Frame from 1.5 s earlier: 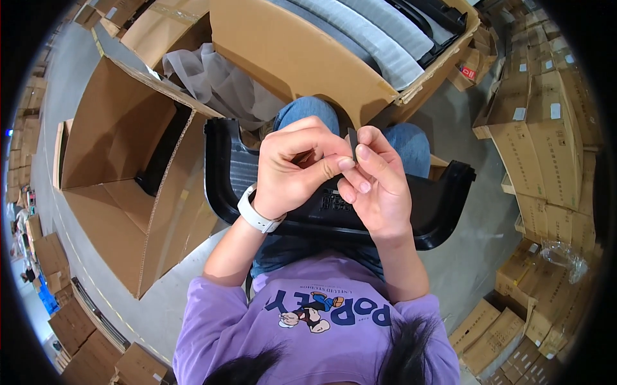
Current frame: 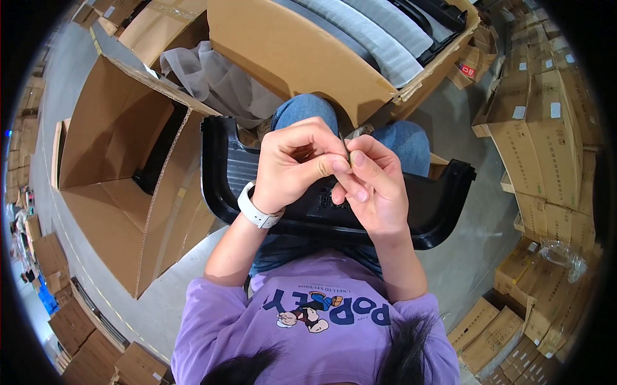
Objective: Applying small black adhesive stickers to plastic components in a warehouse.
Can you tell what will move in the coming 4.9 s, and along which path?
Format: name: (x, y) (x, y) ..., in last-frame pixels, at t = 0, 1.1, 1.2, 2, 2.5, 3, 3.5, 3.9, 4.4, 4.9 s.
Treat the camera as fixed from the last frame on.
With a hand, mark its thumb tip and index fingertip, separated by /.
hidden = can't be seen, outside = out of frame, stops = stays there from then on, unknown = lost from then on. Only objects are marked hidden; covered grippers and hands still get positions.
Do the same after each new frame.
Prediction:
black plastic panel: (326, 200) (326, 200) (326, 200) (326, 200) (326, 200) (326, 200) (326, 200) (326, 200) (326, 209) (329, 119)
small black sticker: (346, 149) (355, 144) (352, 146) (389, 176) (367, 207) stops
tan sticker backing paper: hidden hidden hidden (293, 155) (288, 177) (292, 179) hidden hidden hidden hidden
left hand: (346, 162)/(342, 157) (345, 159)/(347, 157) (342, 161)/(342, 161) (280, 162)/(277, 160) (273, 173)/(268, 172) (277, 174)/(275, 172) (275, 172)/(274, 175) (283, 162)/(277, 180) (234, 190)/(225, 202) (334, 225)/(314, 192)
right hand: (361, 151)/(348, 144) (366, 153)/(359, 144) (362, 155)/(356, 146) (397, 183)/(395, 179) (371, 217)/(375, 215) (367, 216)/(371, 216) (372, 224)/(370, 210) (371, 228)/(368, 215) (416, 183)/(419, 178) (453, 172)/(454, 171)

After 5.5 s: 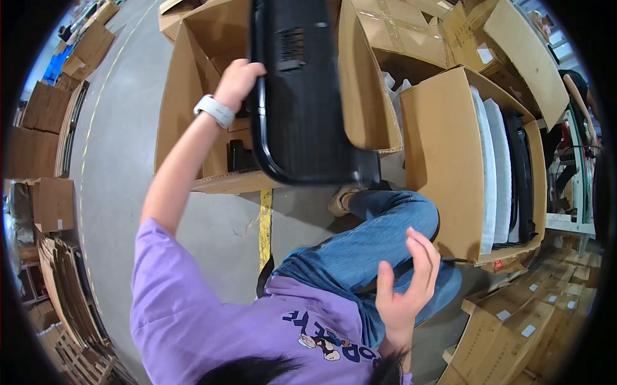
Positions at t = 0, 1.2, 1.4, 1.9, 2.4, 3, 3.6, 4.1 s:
black plastic panel: (301, 72) (277, 163) (279, 156) (272, 156) (283, 163) (293, 169) (350, 150) hidden
left hand: (262, 68)/(262, 76) (287, 174)/(287, 180) (305, 175)/(308, 188) (266, 168)/(264, 168) (283, 182)/(281, 180) (273, 191)/(272, 185) (366, 85)/(362, 92) (384, 195)/(381, 193)
right hand: (389, 262)/(406, 244) (386, 247)/(390, 241) (390, 251)/(390, 245) (395, 249)/(392, 242) (395, 249)/(395, 241) (396, 248)/(397, 239) (509, 214)/(516, 210) (513, 211)/(516, 211)

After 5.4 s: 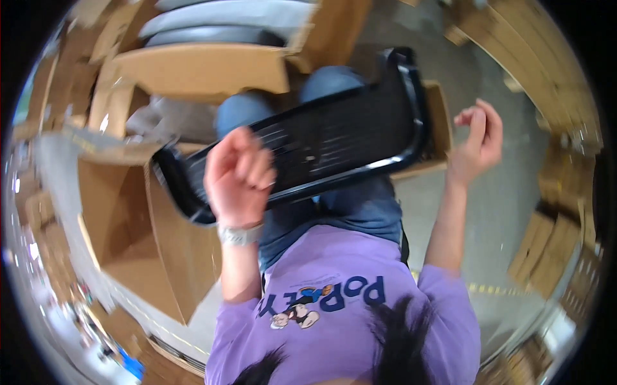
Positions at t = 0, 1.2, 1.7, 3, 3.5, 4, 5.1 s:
right hand: (479, 111)/(476, 101) (406, 147)/(410, 144) (415, 148)/(419, 139) (345, 367)/(389, 372) (432, 134)/(441, 137) (456, 104)/(452, 100) (309, 93)/(296, 113)

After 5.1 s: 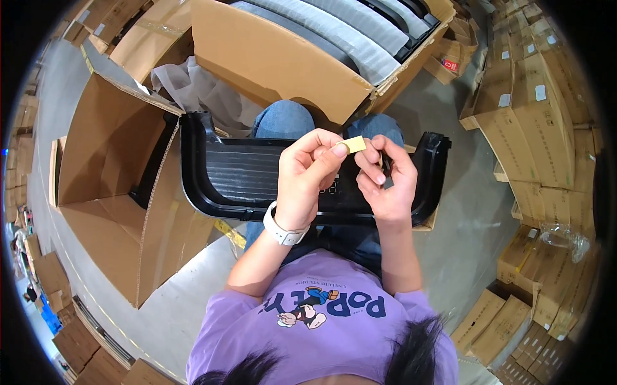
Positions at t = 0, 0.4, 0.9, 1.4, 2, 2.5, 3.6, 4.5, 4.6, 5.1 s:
small black sticker: (354, 145) (354, 153) (337, 157) (334, 158) (334, 175) (338, 172) (334, 171) (341, 166) (341, 165) (334, 159)
left hand: (343, 147)/(343, 149) (341, 156)/(340, 152) (337, 165)/(333, 163) (334, 167)/(333, 163) (332, 176)/(329, 173) (332, 172)/(333, 169) (330, 174)/(332, 167) (337, 170)/(338, 164) (336, 168)/(337, 162) (333, 166)/(333, 160)
right hand: (392, 136)/(380, 147) (351, 162)/(349, 146) (342, 169)/(344, 150) (340, 171)/(337, 151) (335, 181)/(336, 167) (337, 179)/(339, 164) (338, 176)/(337, 162) (347, 171)/(344, 161) (348, 173)/(344, 159) (343, 176)/(339, 156)

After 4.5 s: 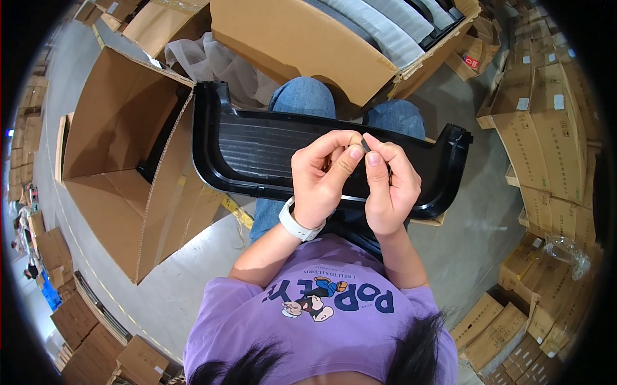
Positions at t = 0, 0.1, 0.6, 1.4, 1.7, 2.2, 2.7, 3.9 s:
small black sticker: (365, 145) (365, 144) (359, 138) (356, 141) (356, 143) (360, 154) (379, 149) (360, 169)
tan sticker backing paper: hidden hidden hidden hidden hidden hidden (320, 152) (292, 146)
left hand: (360, 149)/(362, 143) (360, 147)/(361, 141) (357, 145)/(356, 139) (352, 149)/(353, 144) (350, 149)/(351, 144) (347, 153)/(347, 150) (303, 152)/(306, 150) (279, 143)/(285, 147)
right hand: (372, 151)/(369, 140) (372, 153)/(368, 139) (367, 156)/(364, 134) (362, 155)/(360, 133) (358, 155)/(361, 130) (353, 160)/(356, 144) (389, 148)/(381, 143) (364, 176)/(367, 173)

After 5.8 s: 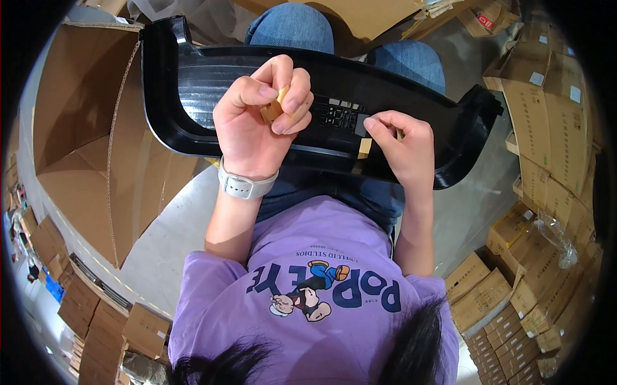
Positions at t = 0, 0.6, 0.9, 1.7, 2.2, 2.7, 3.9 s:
tan sticker backing paper: (282, 94) (286, 96) (289, 96) (308, 118) (320, 133) (315, 132) (294, 134)
black sticker with tan backing: (364, 147) (364, 147) (364, 147) (362, 159) (402, 117) (357, 94) (352, 116)
spare tan-backed stickers: hidden (394, 133) (393, 129) (420, 138) (441, 147) (401, 159) (400, 160)
left hand: (263, 86)/(270, 98) (268, 85)/(270, 99) (272, 86)/(273, 99) (268, 64)/(265, 106) (373, 130)/(376, 134) (368, 118)/(360, 114) (351, 126)/(346, 125)
right hand: (371, 123)/(373, 125) (371, 120)/(375, 125) (367, 116)/(379, 124) (368, 162)/(378, 156) (401, 121)/(415, 106) (375, 123)/(372, 98) (362, 128)/(355, 107)

